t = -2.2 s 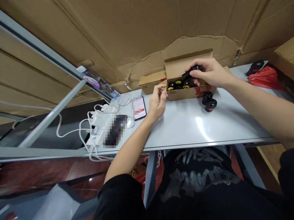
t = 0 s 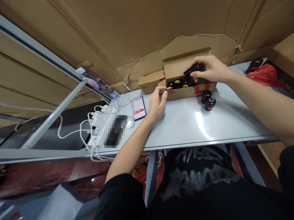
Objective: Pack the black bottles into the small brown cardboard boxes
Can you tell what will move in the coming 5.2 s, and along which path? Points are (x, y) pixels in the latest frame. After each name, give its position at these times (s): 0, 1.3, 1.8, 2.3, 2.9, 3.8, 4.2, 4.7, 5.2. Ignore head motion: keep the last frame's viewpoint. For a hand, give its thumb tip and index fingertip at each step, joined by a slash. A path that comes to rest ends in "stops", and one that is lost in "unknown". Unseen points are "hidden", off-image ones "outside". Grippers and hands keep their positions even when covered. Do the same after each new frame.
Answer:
black bottle with yellow-marked cap: (192, 71) (194, 78) (193, 80) stops
black bottle with red label: (206, 96) (206, 96) (206, 96) (206, 96) (205, 100) (180, 93) (184, 94) (182, 88) (202, 67)
left hand: (166, 91)/(166, 89) (169, 93)/(167, 90) (169, 93)/(167, 91) (170, 94)/(168, 91) (170, 94)/(168, 91) (177, 101)/(176, 98) (177, 101)/(179, 100) (175, 99)/(176, 92) (174, 98)/(175, 94)
right hand: (188, 80)/(188, 71) (191, 82)/(187, 77) (194, 83)/(188, 80) (198, 79)/(194, 80) (194, 98)/(200, 94) (177, 101)/(176, 94) (179, 104)/(179, 96) (180, 95)/(179, 88) (196, 73)/(198, 68)

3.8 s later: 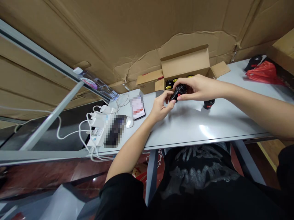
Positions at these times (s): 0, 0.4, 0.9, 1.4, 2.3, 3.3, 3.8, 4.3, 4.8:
black bottle with red label: (178, 92) (182, 93) (181, 87) (201, 65) (203, 69) (203, 72) (199, 77) stops
left hand: (176, 100)/(174, 97) (176, 100)/(178, 99) (174, 98)/(175, 91) (173, 97)/(174, 93) (174, 98)/(176, 95) (173, 99)/(174, 91) (173, 98)/(174, 92) (173, 99)/(174, 94) (173, 99)/(175, 95)
right hand: (176, 100)/(174, 93) (178, 103)/(178, 95) (179, 94)/(177, 87) (195, 71)/(196, 66) (200, 73)/(196, 73) (201, 76)/(197, 74) (201, 80)/(198, 74) stops

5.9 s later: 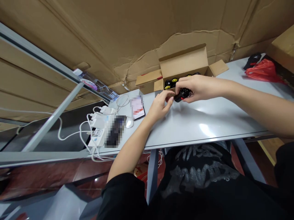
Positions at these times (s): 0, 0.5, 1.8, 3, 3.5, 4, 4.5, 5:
black bottle with red label: (183, 94) (182, 86) (194, 70) (195, 70) (196, 69) (195, 71) (194, 71) (197, 70)
small brown cardboard box with red logo: (187, 78) (187, 78) (187, 78) (189, 84) stops
left hand: (173, 98)/(175, 95) (170, 97)/(174, 94) (165, 100)/(165, 103) (166, 95)/(161, 88) (167, 96)/(166, 85) (167, 97)/(169, 88) (167, 98)/(167, 85) (167, 98)/(167, 86)
right hand: (182, 101)/(178, 97) (178, 97)/(176, 90) (189, 82)/(188, 72) (191, 80)/(190, 74) (193, 78)/(193, 70) (190, 81)/(194, 70) (190, 79)/(190, 71) (197, 75)/(191, 68)

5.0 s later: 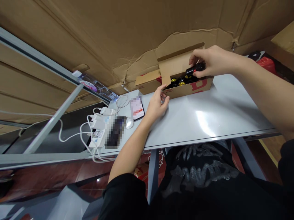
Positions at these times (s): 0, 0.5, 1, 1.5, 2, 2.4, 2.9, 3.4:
black bottle with red label: (195, 69) (196, 66) (198, 76) (197, 78) (197, 78) (197, 78) (197, 78) hidden
left hand: (167, 98)/(166, 86) (167, 98)/(166, 86) (167, 98)/(166, 86) (167, 98)/(166, 86) (167, 98)/(167, 86) (167, 98)/(167, 87) (167, 98)/(167, 87) (166, 95)/(162, 92)
right hand: (196, 74)/(190, 67) (197, 71)/(188, 67) (199, 79)/(197, 77) (202, 67)/(201, 68) (199, 57)/(199, 57) (200, 73)/(198, 52) (201, 67)/(196, 43) (197, 78)/(200, 74)

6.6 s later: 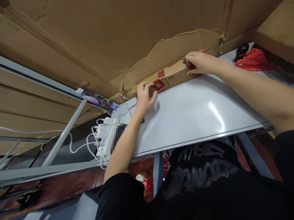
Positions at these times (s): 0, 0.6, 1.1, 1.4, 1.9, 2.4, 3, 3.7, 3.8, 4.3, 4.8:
small brown cardboard box with red logo: (151, 85) (152, 91) (165, 97) (170, 94) (167, 95) (171, 97) (172, 98) (173, 99) (173, 99) (172, 96) (173, 91)
left hand: (157, 92)/(154, 85) (161, 95)/(155, 81) (181, 98)/(174, 83) (166, 93)/(161, 84) (155, 100)/(151, 91) (154, 99)/(153, 95) (161, 105)/(154, 94) (153, 96)/(153, 94) (149, 95)/(151, 93) (161, 99)/(148, 87) (162, 92)/(148, 87)
right hand: (181, 71)/(184, 70) (183, 75)/(183, 67) (175, 84)/(174, 76) (184, 89)/(181, 81) (184, 93)/(181, 80) (186, 93)/(181, 80) (187, 95)/(180, 81) (184, 82)/(179, 75) (183, 77)/(178, 71) (177, 84)/(178, 57) (180, 88)/(184, 49)

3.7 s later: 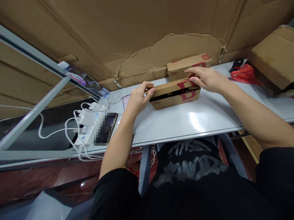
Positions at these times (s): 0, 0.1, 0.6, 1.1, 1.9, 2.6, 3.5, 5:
small brown cardboard box with red logo: (175, 94) (175, 94) (174, 91) (174, 87) (170, 80) (170, 83) (172, 82) (169, 81)
left hand: (154, 88)/(153, 87) (151, 85)/(151, 85) (161, 93)/(150, 78) (163, 87)/(149, 78) (158, 81)/(150, 80) (144, 87)/(143, 84) (158, 87)/(156, 78) (152, 86)/(149, 78)
right hand: (188, 81)/(182, 73) (188, 75)/(183, 69) (182, 80)/(186, 55) (182, 86)/(191, 50) (179, 77)/(186, 60) (191, 68)/(190, 70) (186, 78)/(180, 71) (169, 84)/(170, 82)

